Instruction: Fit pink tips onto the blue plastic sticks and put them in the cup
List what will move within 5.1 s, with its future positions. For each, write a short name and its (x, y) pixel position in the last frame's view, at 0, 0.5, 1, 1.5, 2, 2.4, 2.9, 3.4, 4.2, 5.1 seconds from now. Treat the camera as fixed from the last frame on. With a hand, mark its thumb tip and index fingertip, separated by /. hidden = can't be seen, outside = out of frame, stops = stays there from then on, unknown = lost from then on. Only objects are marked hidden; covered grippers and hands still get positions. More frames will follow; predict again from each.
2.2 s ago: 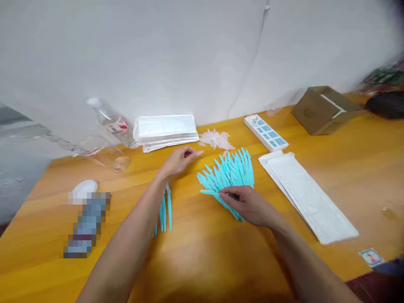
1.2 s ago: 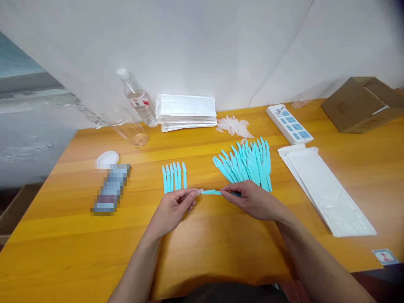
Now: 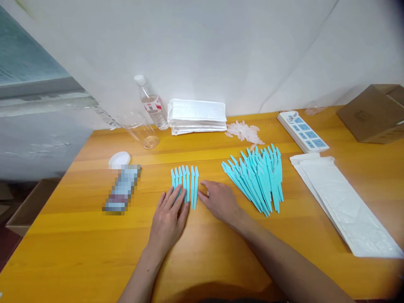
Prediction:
blue plastic stick: hidden hidden (277, 191) (278, 189) (261, 178) (253, 169) (248, 175) (224, 195) (211, 191) (197, 185)
small pale pink tip: hidden hidden hidden hidden hidden (227, 131) (215, 162) (199, 192) (207, 174) (198, 171)
left hand: (187, 207)/(187, 191) (182, 211)/(183, 196) (184, 196)/(184, 185) (199, 194)/(203, 187) (219, 145)/(219, 144) (227, 135)/(226, 138) (217, 156)/(214, 156) (195, 192)/(192, 193) (181, 199)/(183, 190) (186, 205)/(189, 193)
right hand: (200, 191)/(201, 186) (238, 196)/(239, 196) (280, 195)/(281, 197) (281, 188)/(281, 193) (280, 182)/(273, 185) (272, 169)/(265, 174) (265, 177)/(258, 181) (242, 194)/(239, 197) (212, 198)/(214, 210) (197, 199)/(195, 194)

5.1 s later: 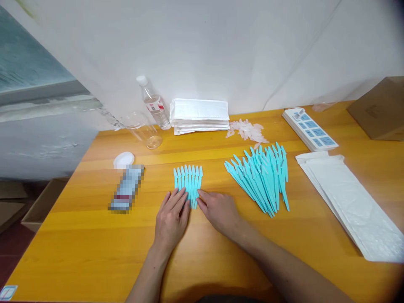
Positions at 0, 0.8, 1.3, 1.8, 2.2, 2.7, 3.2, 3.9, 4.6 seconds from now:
blue plastic stick: (284, 190) (284, 190) (284, 190) (288, 180) (241, 182) (248, 177) (235, 185) (218, 186) (218, 187)
small pale pink tip: hidden hidden hidden hidden (232, 132) (232, 139) (216, 194) hidden hidden
left hand: (188, 205)/(192, 193) (184, 203)/(188, 193) (170, 183)/(171, 179) (180, 184)/(182, 180) (230, 139)/(229, 138) (234, 141)/(228, 143) (211, 198)/(215, 186) (223, 198)/(221, 186) (224, 202)/(221, 184)
right hand: (199, 198)/(198, 194) (254, 200)/(253, 199) (290, 188)/(290, 192) (287, 187)/(291, 191) (243, 187)/(238, 186) (251, 179)/(246, 180) (239, 187)/(236, 188) (218, 184)/(215, 192) (218, 184)/(215, 190)

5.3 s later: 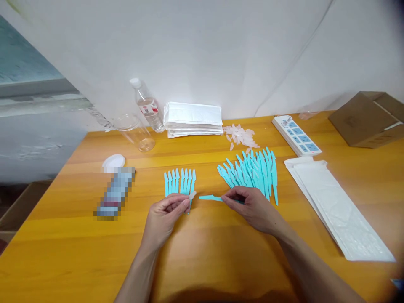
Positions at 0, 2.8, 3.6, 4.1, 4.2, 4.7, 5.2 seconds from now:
blue plastic stick: (167, 190) (167, 190) (164, 197) (161, 201) (162, 202) hidden hidden
blue plastic stick: (221, 199) (197, 189) stops
small pale pink tip: (193, 195) (197, 173) stops
white padded envelope: (342, 210) hidden (252, 247) (253, 246) (252, 244) (245, 246) (243, 247)
left hand: (188, 201)/(188, 200) (205, 235)/(200, 203) (168, 191)/(163, 193) (163, 194)/(158, 199) (164, 194)/(162, 198) (192, 230)/(195, 223) (169, 182)/(165, 184)

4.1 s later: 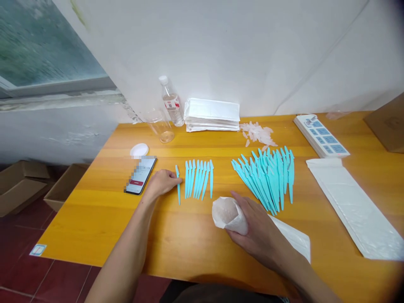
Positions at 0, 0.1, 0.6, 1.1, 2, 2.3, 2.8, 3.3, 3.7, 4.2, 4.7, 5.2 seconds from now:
blue plastic stick: (193, 178) (193, 178) (193, 178) (193, 178) (193, 178) (193, 178) (193, 178) (187, 177) (226, 206) hidden hidden hidden
blue plastic stick: (196, 179) (196, 179) (196, 179) (196, 179) (196, 179) (196, 179) (196, 179) (196, 179) (196, 179) (193, 179) (219, 202) hidden
white padded envelope: (263, 231) (262, 231) (254, 229) (253, 227) (248, 226) (250, 222) (250, 221) (253, 222) (253, 217) (254, 224) stops
left hand: (180, 180)/(175, 184) (182, 179)/(180, 183) (206, 209)/(209, 204) (186, 170)/(181, 172) (188, 172)/(184, 175) (187, 172)/(182, 178) (211, 212)/(212, 198) (191, 174)/(187, 178) (219, 214)/(219, 208) (195, 174)/(191, 178) (208, 205)/(209, 203) (198, 173)/(195, 177)
right hand: (233, 225)/(230, 195) (231, 224)/(229, 194) (226, 223)/(227, 189) (226, 228)/(241, 185) (231, 233)/(249, 186) (238, 232)/(253, 185) (232, 227)/(248, 183) (231, 225)/(239, 184) (229, 220)/(244, 178) (231, 226)/(240, 184) (227, 216)/(238, 179) (232, 221)/(246, 181)

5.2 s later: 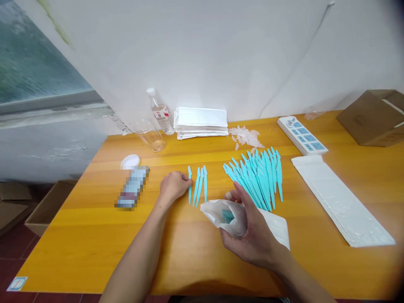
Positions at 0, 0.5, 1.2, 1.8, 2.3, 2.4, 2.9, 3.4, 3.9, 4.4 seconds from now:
blue plastic stick: (190, 185) (201, 202) hidden hidden hidden hidden hidden hidden hidden hidden
blue plastic stick: (200, 187) (200, 187) (200, 187) (200, 187) (187, 197) (188, 209) (209, 210) hidden hidden hidden
blue plastic stick: (205, 184) (205, 184) (205, 184) (205, 184) (205, 184) (205, 184) (205, 184) (198, 183) (208, 219) (209, 222)
small pale pink tip: (202, 172) (202, 172) (202, 172) (202, 172) (170, 183) (167, 203) hidden hidden hidden hidden
small pale pink tip: (205, 170) (205, 170) (205, 170) (205, 170) (205, 170) (205, 170) (205, 170) (205, 171) (198, 210) (201, 213)
white padded envelope: (247, 224) (246, 221) (246, 223) (247, 223) (254, 231) (253, 229) (253, 231) (253, 234) stops
left hand: (192, 180)/(189, 184) (197, 205)/(197, 207) (196, 179)/(192, 185) (194, 187)/(195, 189) (190, 197)/(190, 200) (194, 210)/(194, 213) (203, 224)/(203, 206) (203, 179)/(201, 176) (206, 217)/(202, 215) (201, 215)/(203, 208)
right hand: (226, 226)/(236, 185) (221, 219)/(231, 181) (229, 227)/(251, 184) (230, 227)/(249, 184) (223, 228)/(222, 191) (222, 225)/(225, 188) (216, 235)/(221, 197) (221, 238)/(221, 203) (220, 238)/(225, 201) (220, 236)/(225, 201)

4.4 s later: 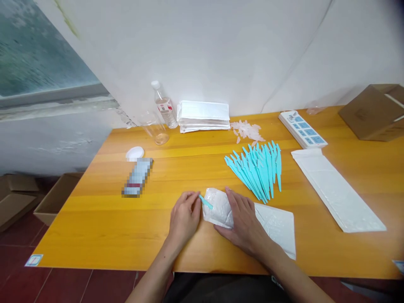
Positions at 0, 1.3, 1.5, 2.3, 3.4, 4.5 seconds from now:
blue plastic stick: hidden hidden hidden hidden (249, 181) (237, 194)
white padded envelope: (250, 220) (250, 217) (249, 213) (195, 166) (201, 134) (201, 134)
left hand: (201, 201)/(204, 195) (200, 201)/(193, 188) (207, 203)/(205, 208) (158, 124)/(154, 127) (215, 164)/(218, 162) (232, 129)/(236, 130)
right hand: (219, 220)/(225, 188) (227, 202)/(223, 183) (229, 204)/(222, 192) (224, 172)/(222, 173) (245, 178)/(246, 179) (244, 199)/(245, 204)

